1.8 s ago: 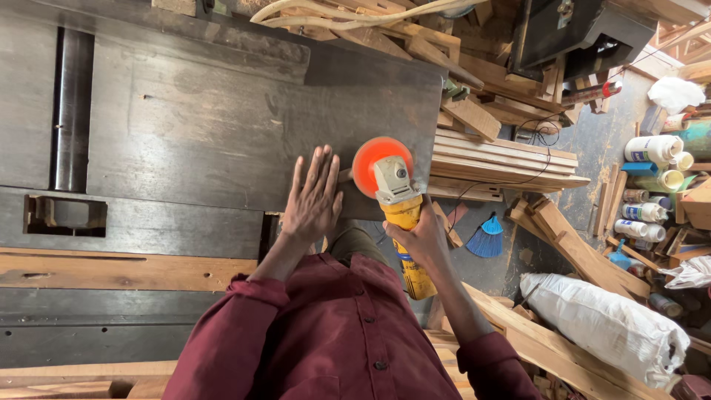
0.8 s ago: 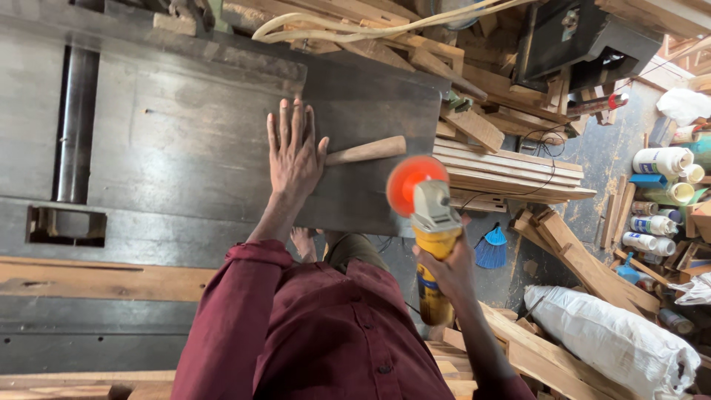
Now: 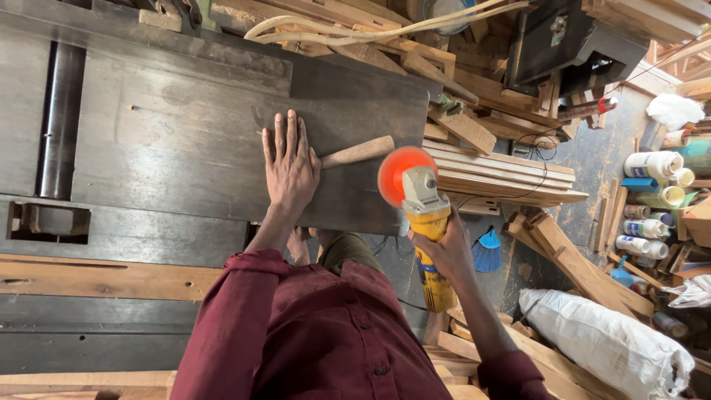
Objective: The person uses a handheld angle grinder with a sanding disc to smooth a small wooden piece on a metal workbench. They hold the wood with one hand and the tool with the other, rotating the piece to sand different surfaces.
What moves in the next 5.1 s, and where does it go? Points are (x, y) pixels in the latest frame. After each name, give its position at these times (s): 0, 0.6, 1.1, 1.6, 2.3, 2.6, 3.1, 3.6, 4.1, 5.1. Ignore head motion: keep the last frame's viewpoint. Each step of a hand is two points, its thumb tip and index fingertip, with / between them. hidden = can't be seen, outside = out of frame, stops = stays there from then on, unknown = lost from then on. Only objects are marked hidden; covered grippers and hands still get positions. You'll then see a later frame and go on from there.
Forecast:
yellow angle grinder with sanding disc: (427, 220) (427, 191) (414, 172) (418, 186) (426, 204) (426, 209) (423, 197) (417, 175) stops
tapered wooden piece: (328, 160) (333, 152) (328, 140) (337, 157) (345, 170) (348, 180) (342, 162) (336, 143) (334, 139) (334, 135)
left hand: (310, 150)/(296, 117) (317, 131)/(302, 102) (317, 116)/(313, 104) (331, 148)/(318, 116) (342, 186)/(336, 152) (345, 204)/(344, 171) (338, 164)/(330, 134) (326, 122)/(317, 92) (320, 116)/(316, 91) (318, 119)/(320, 91)
right hand: (411, 235)/(431, 209) (413, 204)/(431, 179) (404, 186)/(416, 166) (408, 201)/(419, 178) (411, 219)/(427, 191) (413, 225)/(427, 198) (412, 212)/(423, 186) (405, 190)/(416, 166) (404, 193)/(417, 171) (399, 186)/(414, 162)

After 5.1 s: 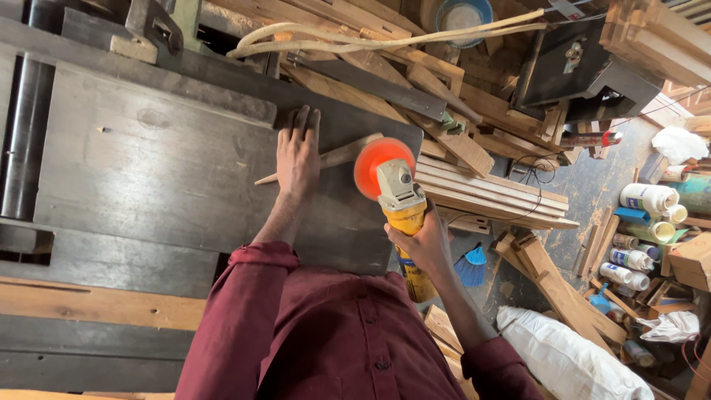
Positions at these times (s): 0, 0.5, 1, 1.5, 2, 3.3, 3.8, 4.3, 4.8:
yellow angle grinder with sanding disc: (404, 213) (398, 203) (422, 225) (415, 253) (398, 247) (401, 262) (399, 267) (387, 252) (403, 262)
tapered wooden piece: (324, 160) (324, 151) (333, 154) (330, 205) (324, 194) (322, 206) (325, 203) (320, 185) (319, 187)
left hand: (309, 141)/(313, 111) (303, 134)/(310, 99) (345, 161)/(333, 141) (337, 216)/(331, 189) (326, 190)/(323, 163) (332, 205)/(324, 171) (337, 198)/(329, 164) (325, 162)/(315, 131) (338, 171)/(322, 173)
right hand: (387, 227)/(407, 201) (382, 218)/(401, 196) (404, 236)/(428, 212) (398, 267)/(417, 240) (380, 258)/(401, 233) (383, 274)/(405, 244) (381, 278)/(404, 255) (368, 263)/(392, 239) (384, 274)/(410, 243)

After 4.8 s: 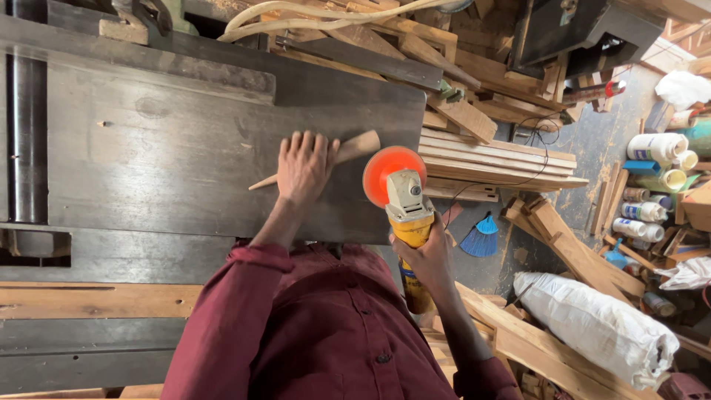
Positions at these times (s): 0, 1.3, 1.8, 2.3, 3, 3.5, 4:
yellow angle grinder with sanding disc: (411, 224) (392, 216) (421, 247) (405, 261) (393, 239) (393, 245) (402, 258)
tapered wooden piece: (320, 160) (315, 145) (321, 176) (319, 203) (315, 176) (317, 188) (326, 208)
left hand: (337, 142)/(321, 146) (319, 100)/(304, 70) (352, 179)/(332, 163) (341, 190)/(337, 160) (323, 134)/(305, 100) (331, 160)/(313, 126) (344, 207)/(333, 170)
right hand: (393, 238)/(417, 205) (374, 228)/(399, 204) (401, 259)/(426, 230) (386, 272)/(411, 245) (376, 252)/(399, 227) (376, 257)/(399, 230) (384, 271)/(406, 244)

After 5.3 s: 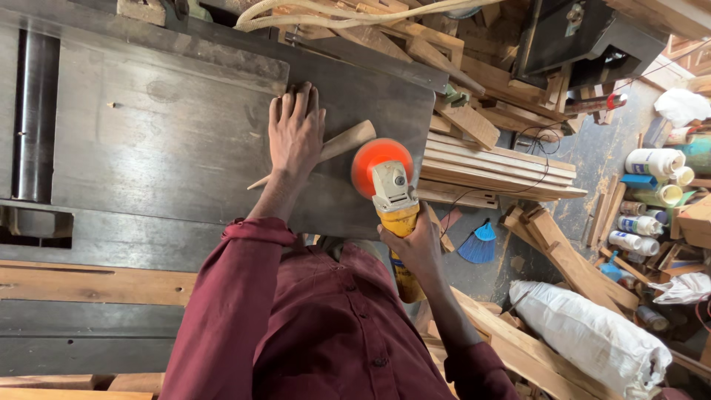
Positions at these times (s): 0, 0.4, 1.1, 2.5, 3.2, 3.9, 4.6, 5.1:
yellow angle grinder with sanding disc: (398, 216) (406, 227) (417, 240) (410, 230) (414, 232) (411, 220) (413, 211) (412, 225)
tapered wooden piece: (318, 156) (325, 176) (336, 206) (330, 189) (325, 183) (317, 167) (322, 168) (323, 187)
left hand: (322, 113)/(309, 87) (341, 155)/(324, 123) (361, 221)/(357, 182) (349, 183)/(340, 147) (342, 172)/(329, 136) (342, 154)/(341, 115) (345, 150)/(336, 115) (345, 197)/(344, 158)
right hand: (380, 228)/(401, 202) (388, 239)/(410, 213) (399, 252)/(418, 228) (392, 242)/(414, 217) (397, 244)/(420, 216) (393, 234)/(415, 206) (395, 225)/(419, 198) (396, 239)/(416, 212)

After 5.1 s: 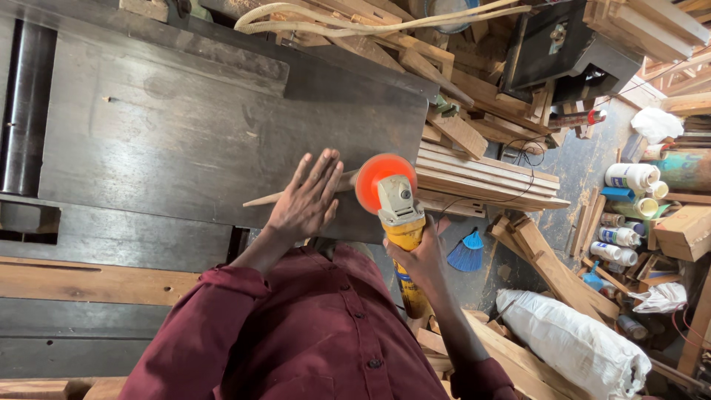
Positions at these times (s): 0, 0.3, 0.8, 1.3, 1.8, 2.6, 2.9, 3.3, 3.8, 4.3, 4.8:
tapered wooden piece: (315, 189) (310, 166) (305, 142) (305, 168) (306, 149) (297, 173) (297, 172) (298, 155) (293, 189) (288, 166) (288, 158)
left hand: (337, 199)/(338, 161) (333, 153)/(329, 118) (319, 119)/(317, 101) (324, 161)/(314, 157) (333, 125)/(330, 88) (318, 182)/(319, 141) (320, 183)/(322, 146) (325, 140)/(322, 104) (310, 217)/(319, 180) (313, 169)/(312, 132) (312, 153)/(313, 116)
right hand: (387, 242)/(406, 216) (386, 238)/(406, 212) (387, 233)/(410, 207) (393, 243)/(413, 215) (382, 230)/(402, 201) (381, 246)/(398, 219) (381, 248)/(396, 222) (379, 243)/(397, 212) stops

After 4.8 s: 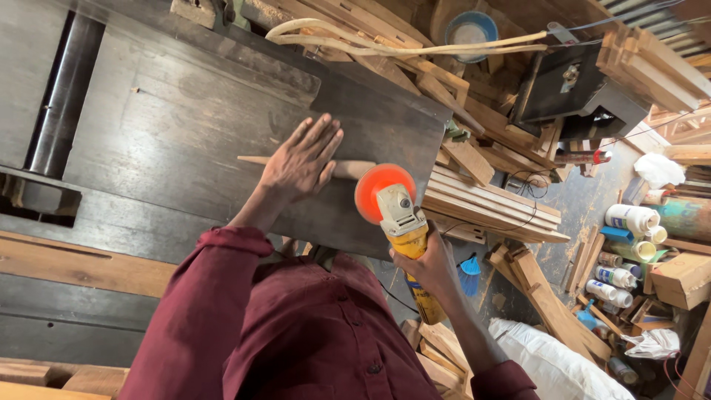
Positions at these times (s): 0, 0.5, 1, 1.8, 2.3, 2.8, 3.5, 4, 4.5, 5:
yellow angle grinder with sanding disc: (405, 237) (401, 240) (422, 267) (592, 344) (572, 293) (542, 283) (509, 320) (484, 311) (477, 298) (475, 300)
tapered wooden piece: (309, 166) (312, 188) (310, 186) (443, 302) (504, 356) (500, 354) (468, 284) (456, 267) (434, 257) (433, 270)
left hand: (333, 164)/(338, 128) (331, 213)/(336, 175) (328, 198)/(321, 162) (469, 351)/(471, 329) (491, 385)/(526, 334) (488, 377)/(523, 322) (461, 314)/(462, 255) (442, 299)/(443, 249) (418, 282)/(418, 246) (430, 295)/(425, 254)
right hand: (392, 253)/(411, 226) (388, 256)/(407, 227) (402, 280)/(424, 252) (614, 368)/(590, 323) (564, 322)/(542, 269) (560, 313)/(516, 266) (540, 327)/(501, 284) (514, 317)/(477, 281) (504, 304)/(466, 271) (495, 305)/(465, 271)

